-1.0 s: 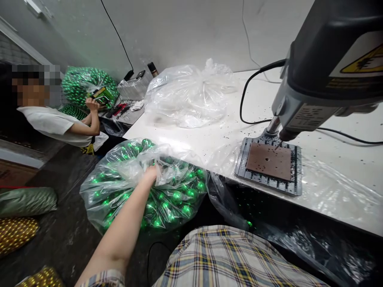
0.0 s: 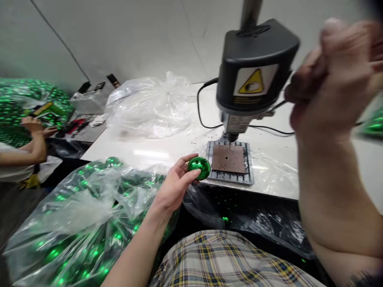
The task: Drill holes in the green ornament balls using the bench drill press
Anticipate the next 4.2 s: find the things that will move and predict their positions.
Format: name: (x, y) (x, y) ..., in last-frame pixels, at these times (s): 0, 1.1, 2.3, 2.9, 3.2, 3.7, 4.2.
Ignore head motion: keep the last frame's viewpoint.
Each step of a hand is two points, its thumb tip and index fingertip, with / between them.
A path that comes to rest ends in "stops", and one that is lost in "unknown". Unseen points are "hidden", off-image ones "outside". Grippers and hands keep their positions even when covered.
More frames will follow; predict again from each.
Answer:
green ornament ball: (199, 168) (221, 154) (224, 152) (228, 153) stops
metal drill press lever: (279, 104) (293, 99) (294, 97) (295, 97) (292, 97) (284, 107) (281, 115)
left hand: (200, 168)/(195, 155) (222, 158)/(223, 143) (231, 159)/(223, 145) (238, 159)/(228, 145) stops
right hand: (333, 25)/(331, 72) (344, 8)/(326, 73) (342, 11)/(332, 68) (343, 13)/(330, 69) (335, 14)/(327, 71) (309, 94)/(310, 131) (278, 137)/(300, 157)

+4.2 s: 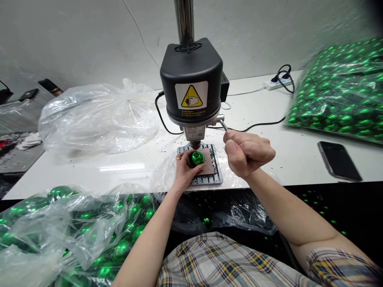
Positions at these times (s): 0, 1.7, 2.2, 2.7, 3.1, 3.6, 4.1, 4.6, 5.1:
green ornament ball: hidden hidden hidden (159, 189) (182, 164) (186, 159) (189, 157) (192, 156) (197, 159)
metal drill press lever: (224, 126) hidden (219, 117) (224, 115) (227, 112) (226, 113) stops

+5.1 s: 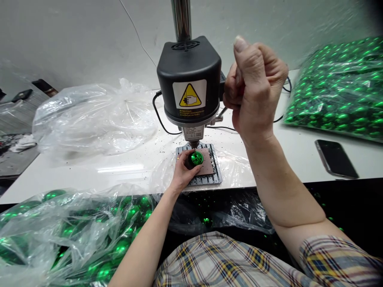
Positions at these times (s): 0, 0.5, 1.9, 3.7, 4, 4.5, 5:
green ornament ball: hidden hidden hidden (75, 246) (165, 177) (188, 160) (181, 159)
metal drill press lever: (223, 112) (221, 114) (221, 129) (217, 115) (219, 114) (223, 111) (224, 109)
left hand: (202, 165)/(195, 150) (202, 163)/(196, 152) (201, 164)/(194, 153) (58, 248)/(85, 216) (156, 171)/(164, 166) (193, 165)/(182, 156) (184, 161)/(175, 155)
right hand: (239, 37)/(246, 85) (237, 45)/(247, 91) (222, 151)/(241, 163) (229, 61)/(235, 94) (229, 55)/(237, 88) (234, 42)/(242, 87) (234, 39)/(244, 89)

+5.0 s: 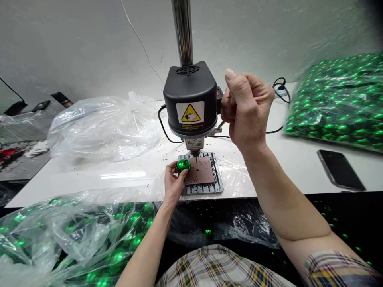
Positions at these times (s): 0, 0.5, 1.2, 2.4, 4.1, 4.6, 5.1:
green ornament ball: (183, 167) (193, 166) (198, 167) (198, 169) hidden hidden hidden
metal drill press lever: (221, 124) (222, 121) (221, 121) (220, 137) hidden hidden (218, 131)
left hand: (186, 169)/(177, 163) (196, 170)/(188, 160) (203, 172)/(195, 160) (203, 171)/(195, 161) unknown
right hand: (227, 71)/(238, 107) (226, 43)/(231, 88) (219, 56)/(232, 90) (225, 154)/(243, 166) unknown

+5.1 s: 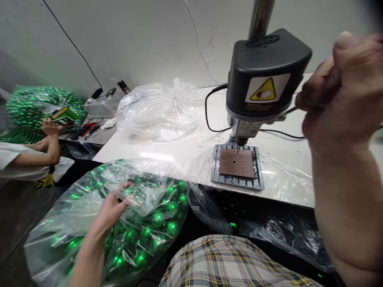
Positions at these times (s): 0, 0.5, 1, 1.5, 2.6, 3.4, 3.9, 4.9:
green ornament ball: hidden (220, 164) (229, 157) (223, 153) (238, 156) (237, 157) (237, 157) hidden
metal drill press lever: (291, 110) (298, 106) (305, 102) (309, 102) (306, 97) (293, 110) (291, 117) hidden
left hand: (136, 195)/(134, 187) (226, 165)/(220, 153) (234, 162)/(230, 148) (225, 154)/(222, 145) (246, 162)/(239, 147) (244, 164)/(235, 149) (243, 164)/(235, 149) (214, 210)/(206, 200)
right hand: (342, 40)/(335, 88) (347, 33)/(335, 85) (359, 21)/(333, 82) (369, 17)/(333, 84) outside/(334, 55) (338, 65)/(324, 114) (311, 122)/(318, 148) unknown

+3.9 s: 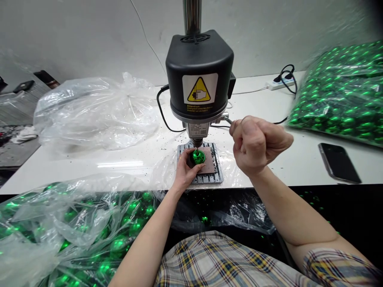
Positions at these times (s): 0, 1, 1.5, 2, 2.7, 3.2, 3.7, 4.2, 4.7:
green ornament ball: hidden hidden hidden (55, 240) (186, 162) (188, 156) (184, 155) (189, 154) (197, 156)
metal drill press lever: (229, 121) hidden hidden (226, 113) (229, 109) stops
left hand: (204, 164)/(196, 150) (179, 223)/(169, 215) unknown

